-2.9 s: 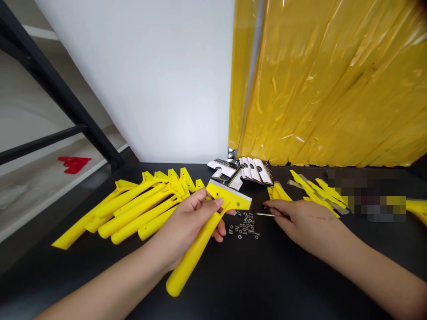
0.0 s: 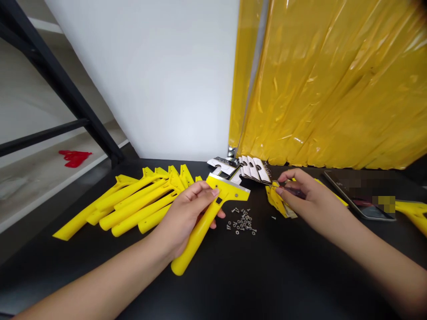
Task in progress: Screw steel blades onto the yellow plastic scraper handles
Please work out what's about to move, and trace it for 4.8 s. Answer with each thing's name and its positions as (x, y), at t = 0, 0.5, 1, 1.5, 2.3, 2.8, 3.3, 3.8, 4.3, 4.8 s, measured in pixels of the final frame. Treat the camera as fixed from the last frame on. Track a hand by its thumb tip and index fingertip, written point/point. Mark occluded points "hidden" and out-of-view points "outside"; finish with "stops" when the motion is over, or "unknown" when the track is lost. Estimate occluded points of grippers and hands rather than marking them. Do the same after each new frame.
yellow scraper with steel blade: (206, 222) (206, 222) (205, 225) (205, 226) (230, 271) (229, 271) (227, 270) (219, 259) (208, 225) (204, 226)
small screwdriver with dark red handle: (283, 187) (293, 196) (289, 194) (295, 192) (301, 214) (297, 215) (300, 215) (290, 224) (269, 220) (263, 222)
small steel screw: hidden hidden hidden hidden (252, 236) (251, 237) (249, 236) (241, 223) (228, 199) (225, 197)
left hand: (221, 189)/(215, 196) (221, 189)/(215, 196) (222, 191)/(215, 197) (220, 191)/(216, 197) (252, 243)/(252, 247) (251, 241)/(250, 245) (250, 240)/(254, 244) (246, 228)/(243, 234) (228, 206)/(226, 211) (222, 203)/(221, 209)
right hand: (278, 187)/(277, 183) (282, 190)/(289, 202) (279, 189)/(284, 198) (286, 187)/(290, 194) (307, 203)/(303, 212) (302, 206)/(298, 211) (305, 208)/(303, 213) (286, 228)/(289, 222) (274, 234)/(273, 232) (269, 231)/(266, 232)

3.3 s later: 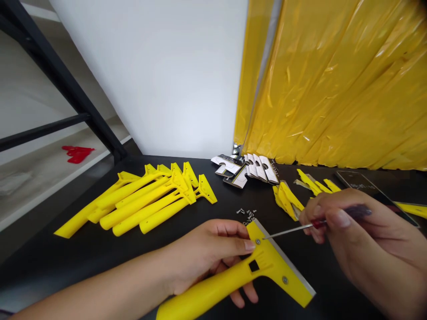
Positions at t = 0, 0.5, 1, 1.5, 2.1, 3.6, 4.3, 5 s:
yellow scraper with steel blade: (234, 279) (225, 266) (213, 229) (208, 230) (204, 241) stops
small screwdriver with dark red handle: (319, 223) (307, 233) (281, 226) (274, 227) (269, 220) (268, 217) (267, 223) (272, 225)
small steel screw: (258, 242) (249, 227) (234, 200) (231, 198) (226, 198) (228, 199) (230, 201) (231, 202)
left hand: (259, 247)/(262, 251) (254, 234)/(250, 238) (235, 209)/(232, 214) (228, 205)/(226, 211) (225, 205)/(219, 212) (225, 206)/(220, 212) (226, 207)/(223, 215) (228, 211)/(229, 214)
right hand: (324, 215)/(322, 221) (302, 236)/(306, 231) (287, 242)/(286, 240) (280, 238)/(277, 239) (275, 231)/(270, 222) (268, 223)/(271, 235) (268, 229)/(265, 233) (273, 218)/(278, 246)

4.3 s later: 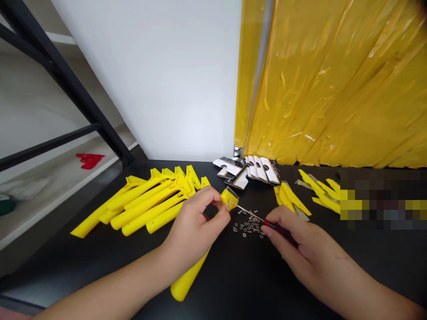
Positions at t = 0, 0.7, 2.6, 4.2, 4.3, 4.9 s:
small screwdriver with dark red handle: (266, 222) (269, 223) (364, 164) (306, 202) (308, 203) (300, 201)
yellow plastic scraper handle: (148, 203) (148, 203) (150, 201) (230, 246) (231, 247) (233, 248)
steel scraper blade: hidden hidden hidden (289, 195) (290, 195) (287, 213)
left hand: (226, 206)/(222, 215) (227, 210)/(228, 213) (174, 197)/(174, 181) (256, 240)/(247, 229) (256, 240)/(247, 229) (254, 229)/(251, 231)
right hand: (266, 227)/(264, 232) (270, 216)/(275, 243) (353, 167)/(349, 168) (299, 203)/(302, 200) (300, 203)/(302, 202) (280, 199)/(292, 217)

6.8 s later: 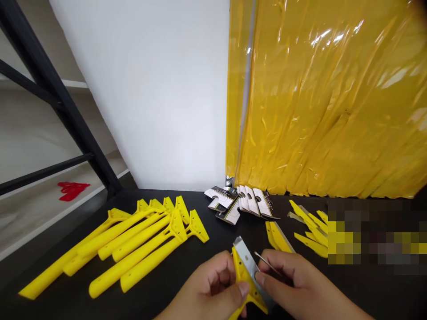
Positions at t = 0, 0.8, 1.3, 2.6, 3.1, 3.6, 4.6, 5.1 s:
small screwdriver with dark red handle: (280, 274) (320, 236) (316, 238) (312, 228) (305, 261) (288, 300) (279, 298) (285, 293)
yellow plastic scraper handle: (237, 307) (216, 319) outside outside outside outside outside (226, 317)
steel scraper blade: (253, 272) (246, 276) (247, 279) (250, 284) (251, 288) (250, 301) (264, 309) (256, 282)
yellow plastic clamp plate: (312, 244) (312, 244) (312, 244) (312, 241) (286, 266) (264, 315) (255, 318) (253, 297)
left hand: (254, 284)/(248, 284) (248, 268)/(242, 289) (249, 270)/(242, 293) (249, 278)/(246, 299) (251, 280)/(246, 304) (255, 298)/(254, 318) (262, 312)/outside (249, 316)/(258, 284)
right hand: (249, 278)/(267, 290) (318, 243)/(316, 236) (313, 248)/(316, 245) (304, 246)/(315, 243) (281, 268)/(289, 280) outside outside (252, 302)/outside

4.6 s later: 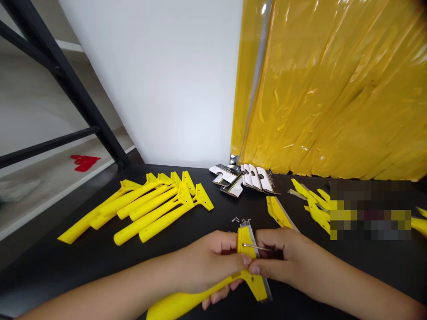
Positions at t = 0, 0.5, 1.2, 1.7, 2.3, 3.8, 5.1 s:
small screwdriver with dark red handle: (272, 251) (279, 245) (284, 231) (274, 240) (270, 242) (285, 227) (284, 210)
yellow plastic scraper handle: (208, 290) (227, 261) (215, 267) (206, 252) (208, 259) (209, 268) (204, 263)
steel scraper blade: (259, 258) (254, 239) (247, 214) (229, 197) (232, 203) (237, 210) (232, 204)
yellow plastic clamp plate: (252, 262) (251, 247) (245, 224) (226, 206) (229, 213) (234, 221) (229, 214)
left hand: (257, 259)/(250, 268) (246, 261)/(255, 241) (246, 225)/(243, 244) (227, 205)/(228, 226) (230, 211)/(230, 233) (234, 219)/(232, 246) (235, 215)/(228, 240)
right hand: (247, 269)/(260, 271) (250, 250)/(264, 266) (256, 234)/(260, 243) (269, 234)/(251, 227) (260, 233)/(256, 237) (267, 218)/(260, 230) (275, 206)/(267, 205)

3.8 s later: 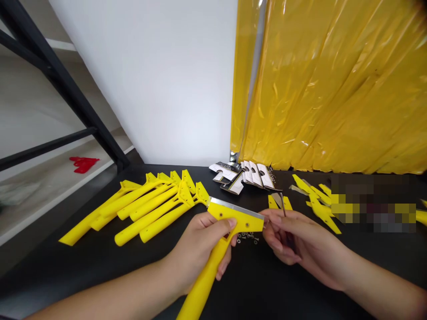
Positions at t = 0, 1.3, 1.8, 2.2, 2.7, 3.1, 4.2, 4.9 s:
small screwdriver with dark red handle: (287, 224) (285, 206) (278, 198) (274, 213) (279, 214) (279, 214) (288, 213) (288, 220)
yellow plastic scraper handle: (210, 267) (206, 262) (204, 253) (203, 255) (204, 256) (204, 257) (204, 259) (209, 266)
steel scraper blade: (238, 208) (233, 202) (226, 195) (227, 196) (226, 195) (227, 197) (226, 199) (238, 212)
yellow plastic clamp plate: (235, 219) (230, 212) (224, 203) (224, 205) (224, 204) (225, 205) (224, 207) (237, 220)
left hand: (235, 216)/(234, 245) (236, 213)/(229, 238) (228, 202)/(227, 224) (230, 203)/(226, 226) (229, 202)/(226, 225) (230, 204)/(227, 226) (228, 209)/(226, 228) (238, 221)/(233, 244)
right hand: (268, 215)/(262, 228) (277, 202)/(269, 202) (279, 198)/(280, 198) (275, 214)/(273, 217) (279, 215)/(275, 216) (278, 215)/(274, 216) (291, 214)/(287, 210) (292, 221)/(287, 218)

